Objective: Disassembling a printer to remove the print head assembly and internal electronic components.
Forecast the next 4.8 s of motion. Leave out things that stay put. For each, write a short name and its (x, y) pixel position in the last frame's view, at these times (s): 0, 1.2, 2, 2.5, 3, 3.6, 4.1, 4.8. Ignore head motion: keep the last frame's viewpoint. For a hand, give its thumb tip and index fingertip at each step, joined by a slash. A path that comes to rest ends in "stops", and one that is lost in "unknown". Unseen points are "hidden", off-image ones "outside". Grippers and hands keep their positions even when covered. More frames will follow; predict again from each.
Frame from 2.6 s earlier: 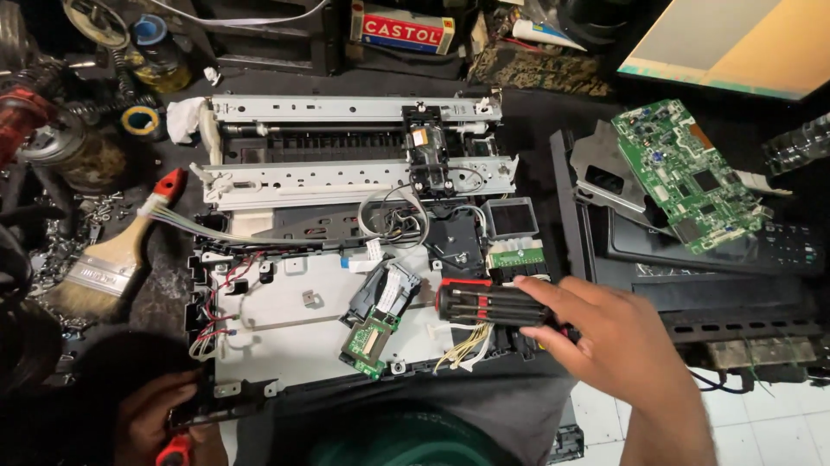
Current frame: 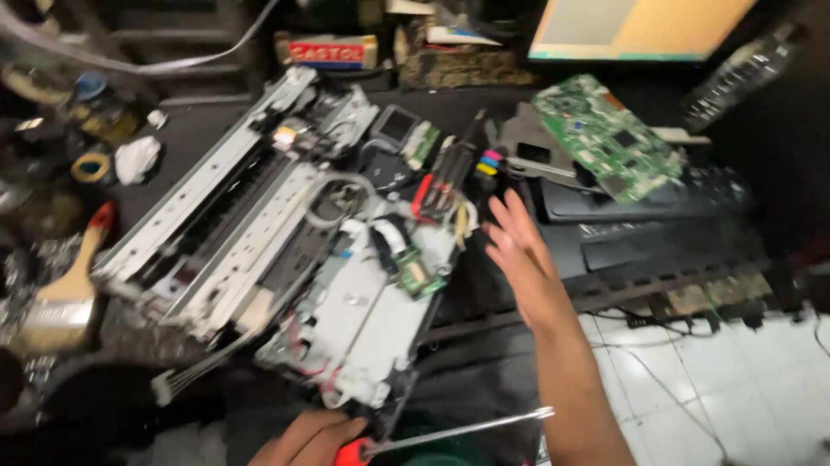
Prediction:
open printer chassis: (311, 239) (326, 247) (343, 248) (343, 251) (333, 246) (327, 234) (320, 245) (337, 251)
red-handled screwdriver: (370, 449) (101, 400) (125, 334) (126, 335) (130, 395) (139, 389) (129, 389) outside
left hand: (370, 440)/(372, 425) (121, 371)/(84, 319) (137, 346)/(128, 272) (141, 349)/(133, 275) (139, 394)/(124, 325) (163, 376)/(109, 320) (158, 372)/(78, 321) outside/(153, 453)
right hand: (506, 234)/(512, 195) (412, 405)/(460, 299) (422, 388)/(474, 302) (422, 382)/(477, 302) (449, 366)/(486, 295) (436, 353)/(469, 275) (423, 371)/(463, 289) (490, 253)/(465, 236)

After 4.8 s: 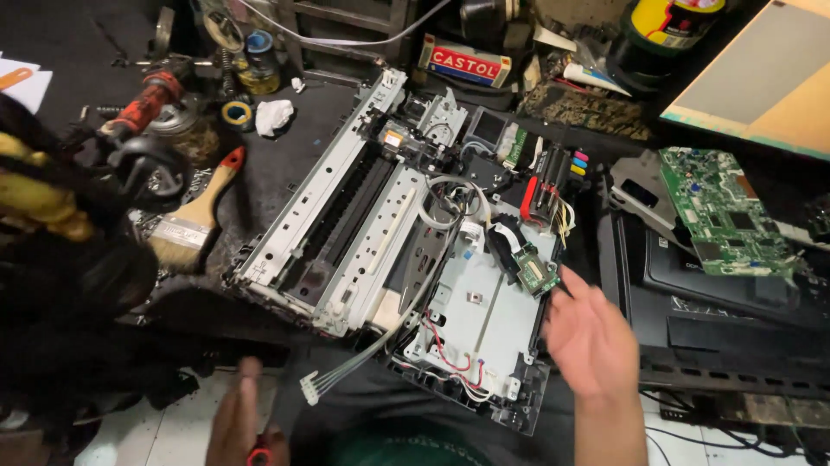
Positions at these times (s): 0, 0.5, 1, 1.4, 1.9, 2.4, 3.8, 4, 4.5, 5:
open printer chassis: (421, 246) (412, 286) (408, 273) (409, 246) (394, 205) stops
red-handled screwdriver: (259, 457) outside (282, 443) (264, 377) (220, 389) (247, 432) (807, 349) (695, 326) (671, 294) (671, 294)
black and red multi-bit screwdriver: (545, 183) (545, 183) (545, 183) (545, 183) (545, 183) (545, 183) (545, 183) (545, 183) (542, 300) (651, 316)
left hand: (268, 424)/(242, 379) outside/(341, 405) (301, 444)/(306, 354) (289, 376)/(299, 306) (249, 395)/(237, 313) (246, 391)/(223, 362) (627, 400)/(616, 346) (547, 320)/(538, 263) (530, 322)/(539, 271) (686, 310)/(662, 285)
right hand: (591, 292)/(559, 268) (574, 378)/(539, 326) (526, 443)/(513, 357) (510, 410)/(487, 349) (431, 359)/(391, 307) (617, 383)/(615, 344) (741, 353)/(694, 361) (644, 296)/(615, 302) (612, 285)/(612, 277) (693, 355)/(666, 286)

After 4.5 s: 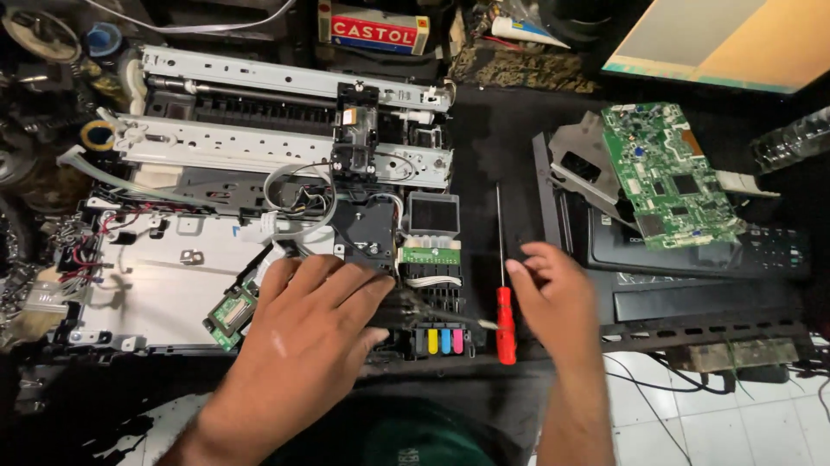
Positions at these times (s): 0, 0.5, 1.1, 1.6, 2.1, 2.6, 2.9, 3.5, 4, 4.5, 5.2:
red-handled screwdriver: (504, 308) (504, 308) (504, 308) (504, 308) (504, 308) (544, 317) (654, 349) (559, 366) (486, 348) (491, 308) (491, 251)
black and red multi-bit screwdriver: (402, 308) (483, 336) (539, 206) (490, 153) (495, 189) stops
left hand: (382, 336)/(387, 282) (468, 358)/(482, 310) (416, 388)/(441, 355) (357, 414)/(374, 398) (367, 421)/(392, 398) (411, 351)/(424, 314) (408, 353)/(408, 297) (373, 329)/(370, 304) (372, 327)/(365, 334) (367, 303)/(370, 277) (172, 297)/(169, 272)
right hand: (512, 267)/(519, 255) (507, 386)/(525, 289) (535, 192)/(539, 168) (478, 165)/(503, 155) (489, 265)/(519, 229) (542, 358)/(557, 321) (680, 374)/(702, 354) (533, 372)/(533, 338) (444, 360)/(453, 317) (462, 301)/(462, 290) (468, 244)/(465, 245)

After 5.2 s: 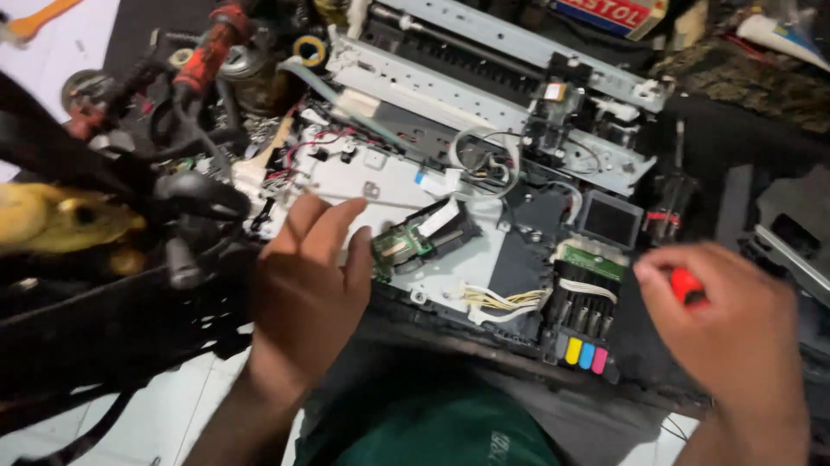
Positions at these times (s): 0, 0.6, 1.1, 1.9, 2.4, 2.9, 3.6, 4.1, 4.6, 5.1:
red-handled screwdriver: (683, 285) (684, 180) (753, 195) (641, 360) (644, 355) (646, 349) (650, 352) stops
left hand: (358, 227)/(360, 202) (358, 231)/(356, 209) (360, 246)/(365, 236) (523, 309)/(524, 285) (522, 280)/(521, 295) (522, 278)/(519, 305) (525, 269)/(529, 297) (526, 261)/(543, 270) (539, 283)/(540, 297) (522, 287)/(508, 306)
right hand: (649, 266)/(644, 266) (619, 177)/(613, 189) (655, 198)/(663, 165) (580, 365)/(597, 335) stops

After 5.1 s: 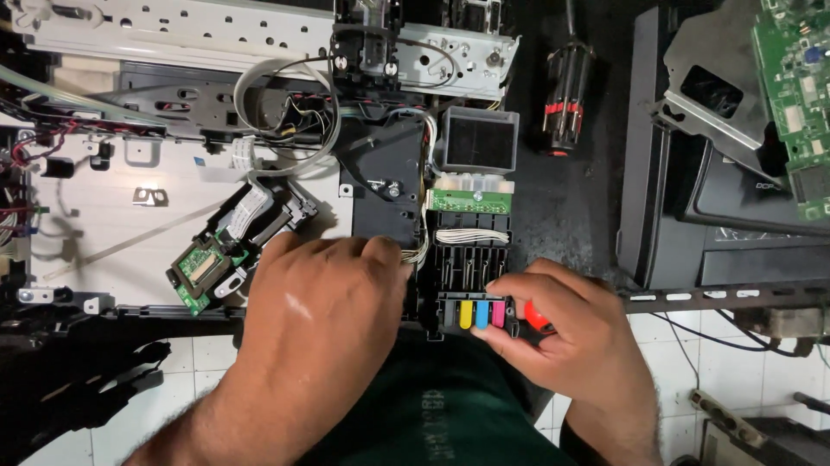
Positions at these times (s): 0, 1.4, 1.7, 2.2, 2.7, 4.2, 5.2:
red-handled screwdriver: (536, 315) (534, 316) (533, 317) (527, 325) (523, 326) (505, 352) (578, 352)
ink cartridge holder assembly with colored tabs: (472, 255) (473, 257) (472, 256) (474, 256) (469, 258) (476, 257) (506, 232)
left hand: (385, 265)/(373, 293) (379, 246)/(391, 279) (385, 248)/(389, 280) (415, 286)/(399, 275) (425, 297)/(402, 284) (395, 297)/(388, 294) (333, 204)/(338, 203)
right hand: (479, 329)/(493, 290) (477, 329)/(493, 292) (475, 328)/(492, 292) (486, 312)/(501, 293) (483, 312)/(497, 297) (485, 322)/(488, 314) (572, 291)/(552, 305)

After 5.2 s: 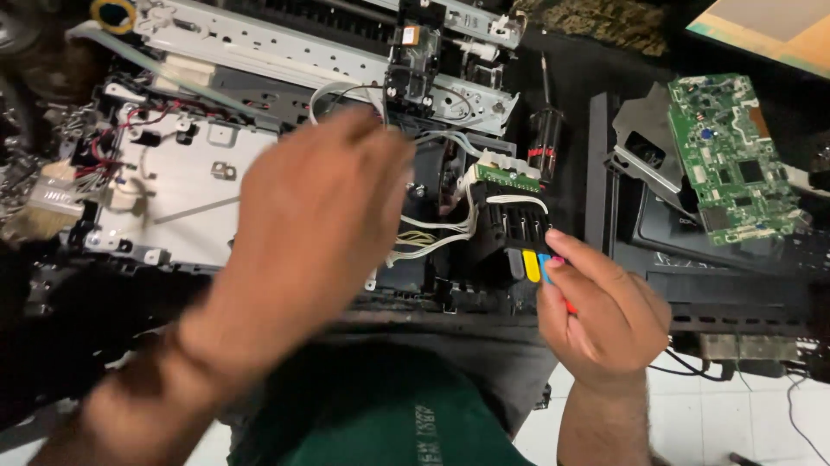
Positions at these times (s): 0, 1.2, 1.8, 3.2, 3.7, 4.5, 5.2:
red-handled screwdriver: (568, 306) hidden hidden (510, 349) (580, 247) (550, 232) (555, 307)
ink cartridge holder assembly with colored tabs: (514, 217) (501, 224) (508, 226) (476, 248) (477, 258) (473, 256) (509, 242)
left hand: (397, 176)/(397, 179) (419, 112)/(417, 132) (414, 121)/(422, 150) (500, 258)/(441, 177) (500, 275)/(446, 196) (500, 265)/(450, 213) (522, 248)/(467, 182)
right hand: (563, 259)/(549, 271) (545, 267)/(529, 276) (547, 268)/(535, 284) (460, 326)/(470, 329) (544, 223)/(547, 195) (544, 208)/(522, 180) (516, 289)/(554, 241)

